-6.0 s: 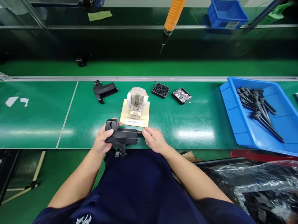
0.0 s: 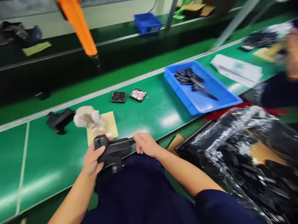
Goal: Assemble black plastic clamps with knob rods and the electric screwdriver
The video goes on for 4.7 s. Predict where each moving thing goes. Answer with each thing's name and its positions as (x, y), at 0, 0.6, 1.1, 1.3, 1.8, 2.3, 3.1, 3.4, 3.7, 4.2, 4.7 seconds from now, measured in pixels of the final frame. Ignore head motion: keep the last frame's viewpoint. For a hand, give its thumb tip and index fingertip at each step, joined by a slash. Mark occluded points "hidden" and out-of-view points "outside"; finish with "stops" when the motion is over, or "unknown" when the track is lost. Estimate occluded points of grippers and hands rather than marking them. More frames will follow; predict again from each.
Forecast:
black plastic clamp with knob rod: (113, 151) (106, 153) (90, 154) (82, 156) (77, 157) (46, 149) hidden hidden hidden (108, 129) (96, 155)
black plastic clamp body: (43, 94) (43, 94) (43, 94) (43, 94) (43, 94) (43, 94) (43, 94) (41, 93) (39, 93) outside outside
right hand: (129, 136)/(134, 145) (127, 144)/(124, 140) (111, 142)/(107, 137) (103, 141)/(102, 136) (96, 141)/(97, 136) (89, 114)/(86, 100) unknown

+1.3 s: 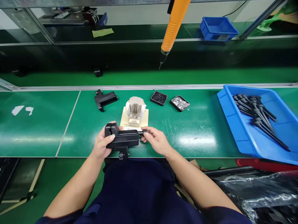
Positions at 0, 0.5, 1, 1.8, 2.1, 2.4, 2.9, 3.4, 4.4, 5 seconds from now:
black plastic clamp with knob rod: (122, 138) (118, 137) (108, 122) hidden hidden hidden (150, 125) (133, 144) (133, 146) (130, 146)
black plastic clamp body: (98, 72) (98, 72) (98, 72) (98, 72) (98, 71) (97, 70) (54, 104) (55, 108) stops
left hand: (114, 135)/(114, 123) (109, 133)/(110, 123) (101, 114)/(101, 105) (120, 91)/(122, 90) (108, 65)/(96, 65) (96, 74)/(90, 74) (66, 107)/(44, 109) (128, 134)/(132, 132) (127, 139)/(129, 132) (123, 143)/(127, 133)
right hand: (144, 134)/(140, 129) (139, 132)/(137, 127) (141, 105)/(142, 91) unknown

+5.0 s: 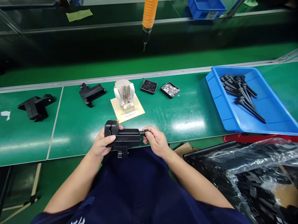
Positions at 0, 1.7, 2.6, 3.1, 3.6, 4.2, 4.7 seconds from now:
black plastic clamp with knob rod: (122, 138) (126, 92) (130, 106) stops
orange electric screwdriver: (149, 16) (149, 16) outside outside hidden hidden hidden
left hand: (114, 136)/(118, 126) (132, 86)/(126, 65) (135, 108)/(130, 86) outside unknown

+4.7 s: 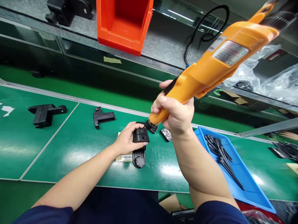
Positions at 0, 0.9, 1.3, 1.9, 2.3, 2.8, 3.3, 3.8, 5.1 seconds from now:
black plastic clamp with knob rod: (140, 144) (140, 143) (139, 144) (140, 144) (140, 146) (140, 143) (140, 143) (141, 141) (111, 154)
orange electric screwdriver: (205, 73) (197, 69) (192, 76) (184, 81) (182, 81) (218, 61) (192, 74) (183, 68) (183, 68)
left hand: (145, 143)/(144, 127) (145, 143)/(143, 127) (145, 142)/(143, 127) (144, 141)/(142, 127) (144, 141)/(143, 127) (144, 142)/(143, 126) (142, 142)/(144, 128) (143, 139)/(142, 128) (100, 149)/(93, 137)
right hand: (158, 95)/(163, 86) (154, 91)/(157, 85) (177, 81)/(164, 75) (164, 85)/(163, 76) (213, 72)/(166, 75) (200, 63)/(183, 65) (175, 84)/(179, 82) (168, 117)/(168, 112) (133, 157)/(131, 150)

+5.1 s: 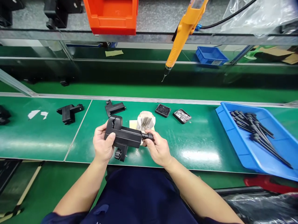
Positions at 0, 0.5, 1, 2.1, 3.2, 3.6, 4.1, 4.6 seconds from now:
black plastic clamp with knob rod: (123, 136) (128, 136) (129, 137) (120, 143) (131, 150) (131, 150) (132, 151) (134, 150)
left hand: (113, 133)/(106, 125) (124, 137)/(114, 129) (128, 138)/(118, 125) (115, 140)/(115, 135) (127, 148)/(126, 141) (128, 147)/(126, 142) (128, 147)/(126, 143) (131, 148)/(130, 142)

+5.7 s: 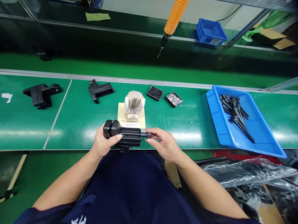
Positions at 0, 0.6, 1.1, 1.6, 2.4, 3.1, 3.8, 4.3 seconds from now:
black plastic clamp with knob rod: (124, 135) (125, 138) (125, 138) (124, 139) (125, 142) stops
left hand: (120, 134)/(118, 128) (122, 138)/(120, 130) (125, 139)/(121, 133) (121, 136)/(118, 132) (122, 138)/(120, 133) (122, 140)/(119, 136) stops
right hand: (146, 139)/(144, 131) (148, 137)/(145, 143) (151, 132)/(145, 148) (150, 143)/(147, 138) (151, 141)/(150, 146) (150, 148)/(149, 145) (149, 149)/(149, 145) (148, 147)/(149, 143)

